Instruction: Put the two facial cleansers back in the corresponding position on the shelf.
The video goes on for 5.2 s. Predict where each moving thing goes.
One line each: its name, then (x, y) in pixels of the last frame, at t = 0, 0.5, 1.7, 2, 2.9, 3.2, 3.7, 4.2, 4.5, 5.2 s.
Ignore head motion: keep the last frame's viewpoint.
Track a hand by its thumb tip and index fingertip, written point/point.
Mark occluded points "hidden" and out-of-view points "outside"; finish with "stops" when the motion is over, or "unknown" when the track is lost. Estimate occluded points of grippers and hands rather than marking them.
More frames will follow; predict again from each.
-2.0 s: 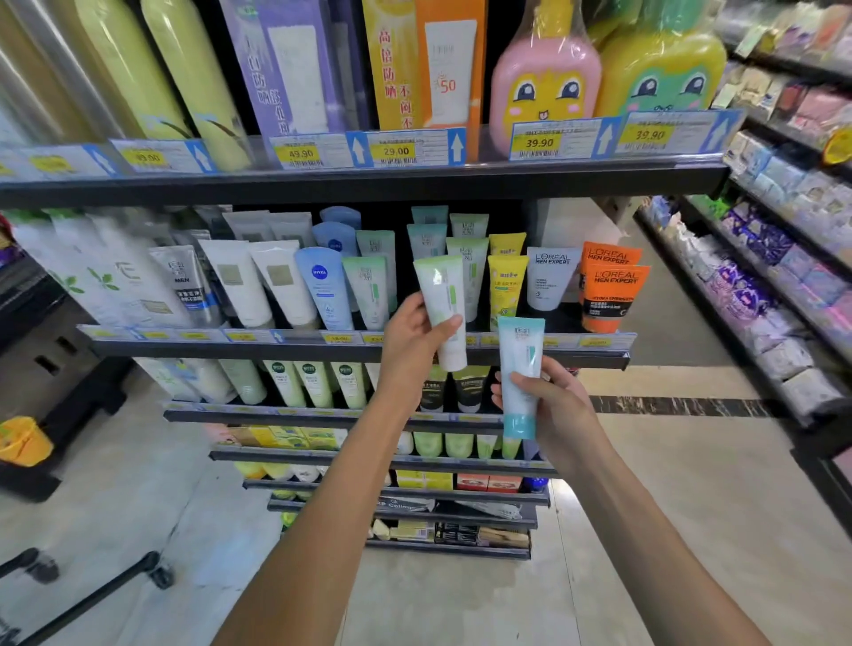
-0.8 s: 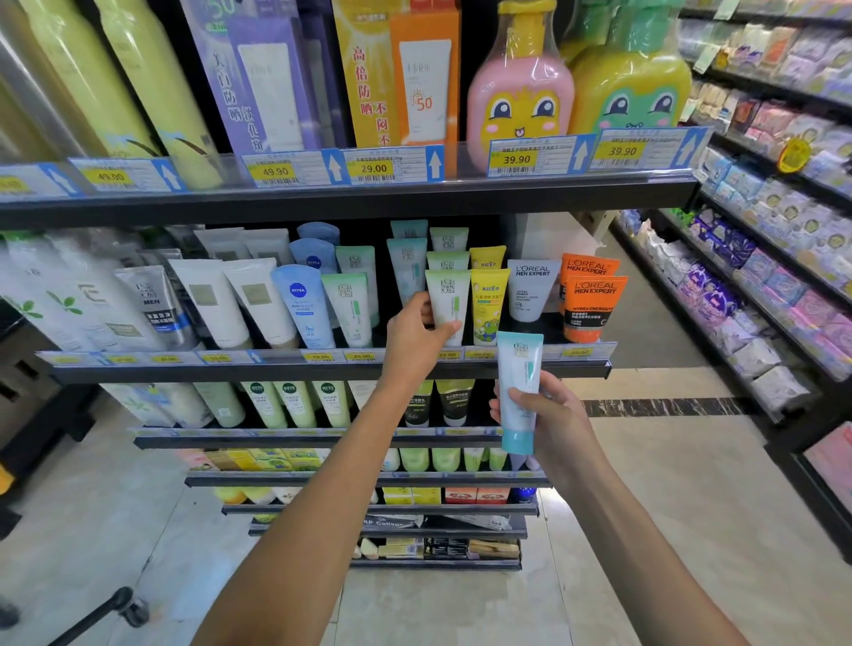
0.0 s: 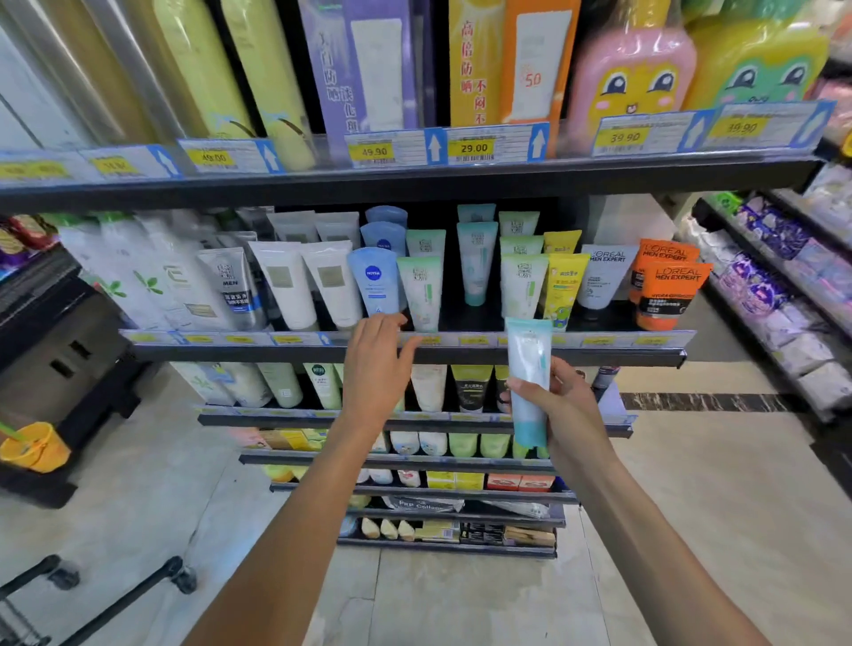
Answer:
teal cleanser tube: (530, 380) (489, 317) (468, 274) (469, 279) (471, 280) (472, 279) (470, 279) (471, 279) (471, 279) hidden
left hand: (416, 337)/(402, 322) (392, 341)/(385, 336) (391, 342)/(386, 335) (390, 342)/(386, 336) (391, 341)/(386, 335) (390, 342)/(386, 336) (390, 341)/(385, 335) (377, 354)/(375, 339) (327, 431)/(317, 415) outside
right hand: (511, 381)/(523, 356) (462, 316)/(487, 293) (460, 258)/(466, 229) (461, 268)/(464, 240) (466, 263)/(467, 241) (467, 261)/(468, 237) (466, 258)/(466, 236) (471, 285)/(468, 265) (414, 415)/(412, 384) outside

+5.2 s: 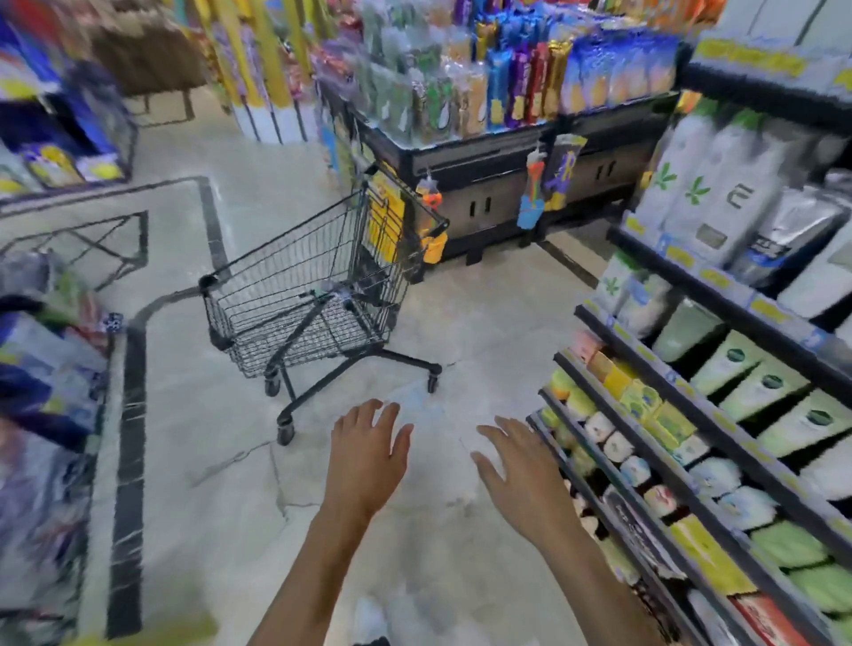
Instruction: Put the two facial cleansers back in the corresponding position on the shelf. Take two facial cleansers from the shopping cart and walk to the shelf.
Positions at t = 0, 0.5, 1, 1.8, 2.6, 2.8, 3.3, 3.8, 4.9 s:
silver Nivea Men tube: hidden hidden (336, 287) (336, 287) (336, 287) (338, 286) (325, 279) (304, 226) (365, 233)
pale blue L'Oreal Men Expert tube: hidden hidden (343, 296) (343, 296) (343, 296) (341, 298) (335, 287) (326, 219) (383, 239)
left hand: (404, 426)/(393, 415) (252, 387)/(247, 380) (277, 289)/(271, 286) (293, 253)/(289, 251) (324, 293)/(329, 283) (324, 289)/(329, 283) (322, 273)/(319, 280) (296, 222)/(303, 226) (347, 229)/(362, 227)
right hand: (476, 450)/(479, 426) (317, 352)/(325, 338) (321, 290)/(328, 284) (314, 238)/(322, 238) (337, 297)/(346, 294) (338, 304)/(347, 297) (333, 290)/(337, 290) (321, 218)/(323, 223) (363, 233)/(387, 238)

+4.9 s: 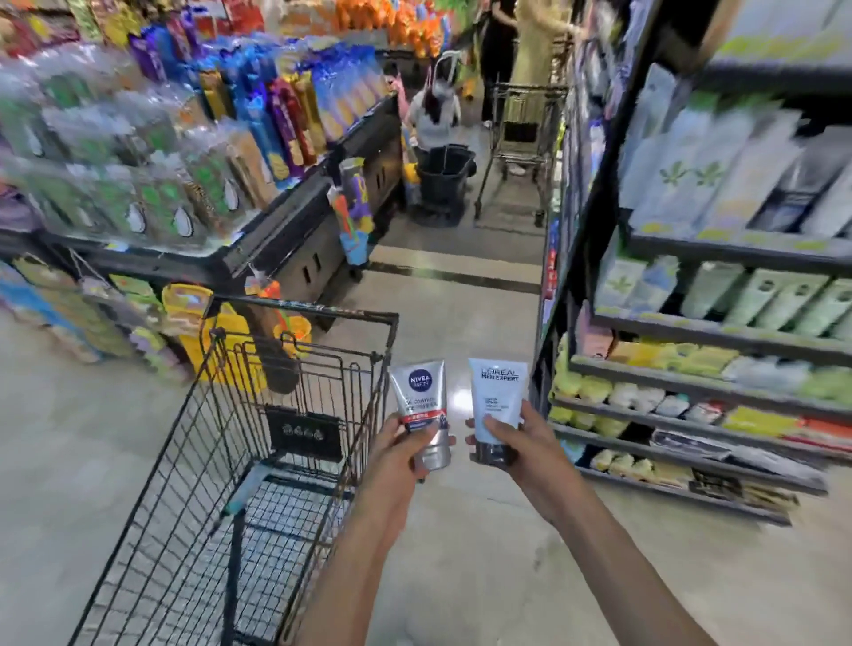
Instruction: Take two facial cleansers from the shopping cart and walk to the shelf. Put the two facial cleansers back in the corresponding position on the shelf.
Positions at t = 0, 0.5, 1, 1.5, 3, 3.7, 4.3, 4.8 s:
silver Nivea Men tube: (422, 413) (740, 474) outside outside outside outside outside outside
pale blue L'Oreal Men Expert tube: (497, 409) outside outside outside outside outside stops
left hand: (440, 435)/(430, 413) (797, 517)/(761, 484) outside outside outside outside outside outside
right hand: (478, 425)/(484, 402) outside/(848, 495) outside outside outside outside outside outside

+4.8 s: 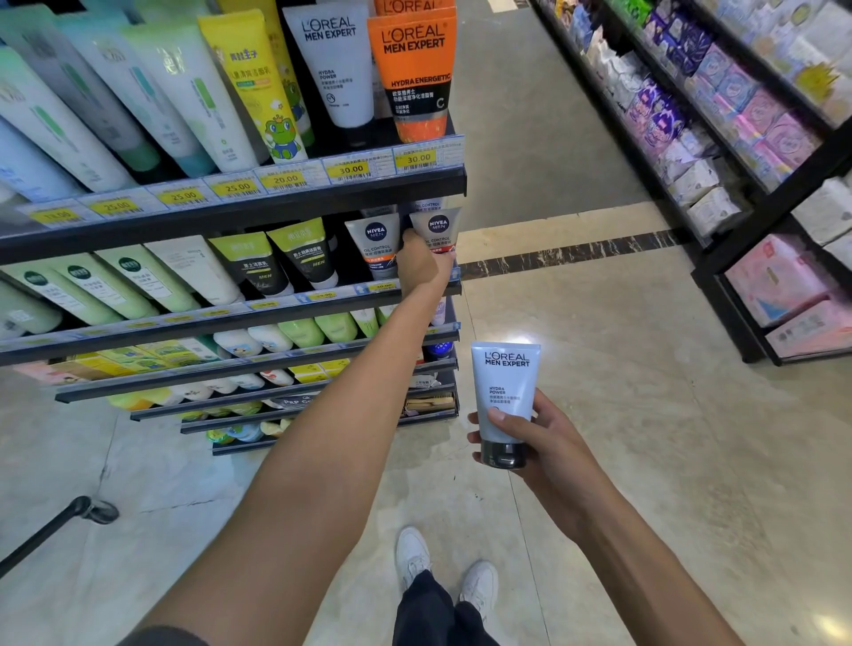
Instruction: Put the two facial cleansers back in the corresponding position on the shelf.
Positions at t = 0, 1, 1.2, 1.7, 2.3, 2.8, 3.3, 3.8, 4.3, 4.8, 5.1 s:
pale blue L'Oreal Men Expert tube: (506, 402) (496, 375) (479, 345) (378, 238) (316, 126) (304, 42) (313, 63) (320, 89) (338, 98) (333, 98) (329, 94)
left hand: (451, 251)/(423, 240) (402, 279)/(379, 267) (349, 274)/(325, 257) (216, 183)/(186, 166) (218, 186)/(208, 190) stops
right hand: (490, 416)/(489, 388) (483, 382)/(474, 354) (465, 356)/(460, 322) (360, 251)/(368, 214) (309, 120)/(320, 62) (293, 14)/outside (315, 33)/(321, 9) (316, 62)/(323, 38) (343, 67)/(343, 41) (336, 69)/(342, 41) (333, 57)/(331, 28)

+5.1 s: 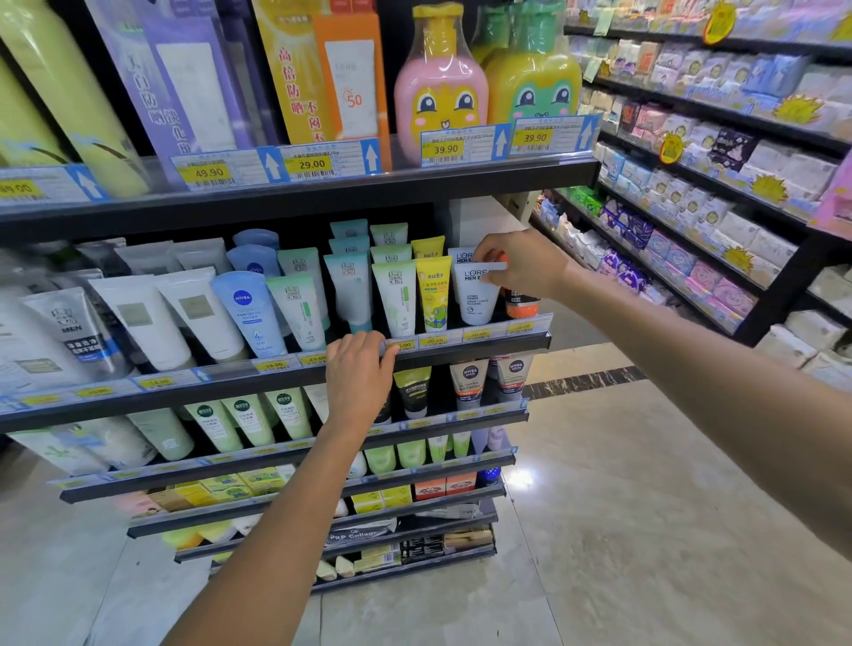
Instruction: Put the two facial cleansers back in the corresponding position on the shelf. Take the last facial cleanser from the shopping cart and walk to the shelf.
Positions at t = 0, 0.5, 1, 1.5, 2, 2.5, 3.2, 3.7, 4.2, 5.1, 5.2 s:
left hand: (392, 347)/(380, 348) (379, 415)/(357, 395) outside outside unknown
right hand: (485, 276)/(480, 260) (467, 404)/(460, 379) outside outside outside outside outside outside outside outside outside

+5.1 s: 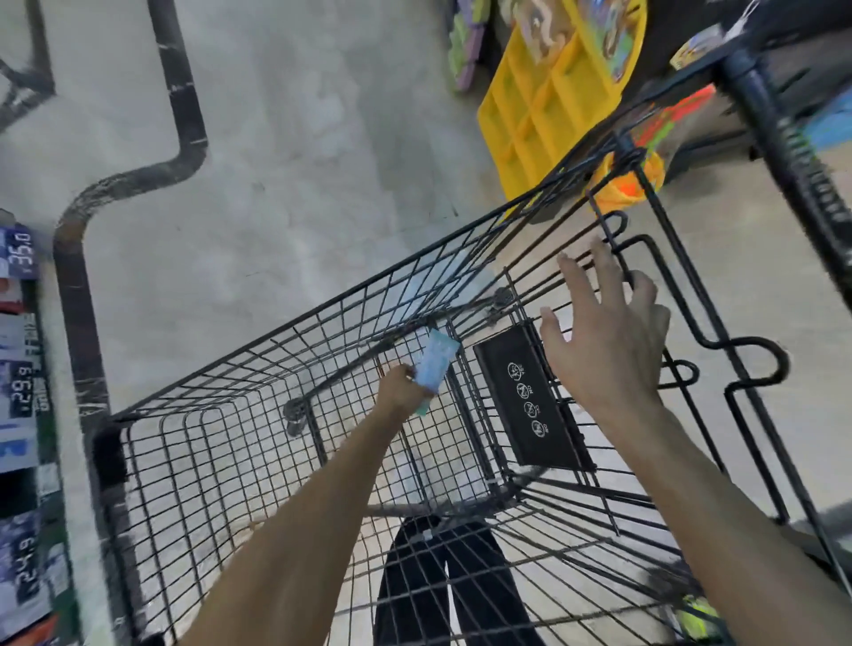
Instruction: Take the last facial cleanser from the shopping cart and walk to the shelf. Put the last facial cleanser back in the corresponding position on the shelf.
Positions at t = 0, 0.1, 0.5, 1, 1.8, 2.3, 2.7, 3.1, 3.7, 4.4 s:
teal cleanser tube: (434, 365) (435, 367) (437, 396) outside hidden hidden hidden hidden hidden hidden
left hand: (436, 393)/(419, 378) (439, 399)/(423, 383) (457, 488)/(431, 427) outside unknown
right hand: (554, 310)/(573, 262) (556, 319)/(572, 272) (629, 448)/(647, 368) outside unknown

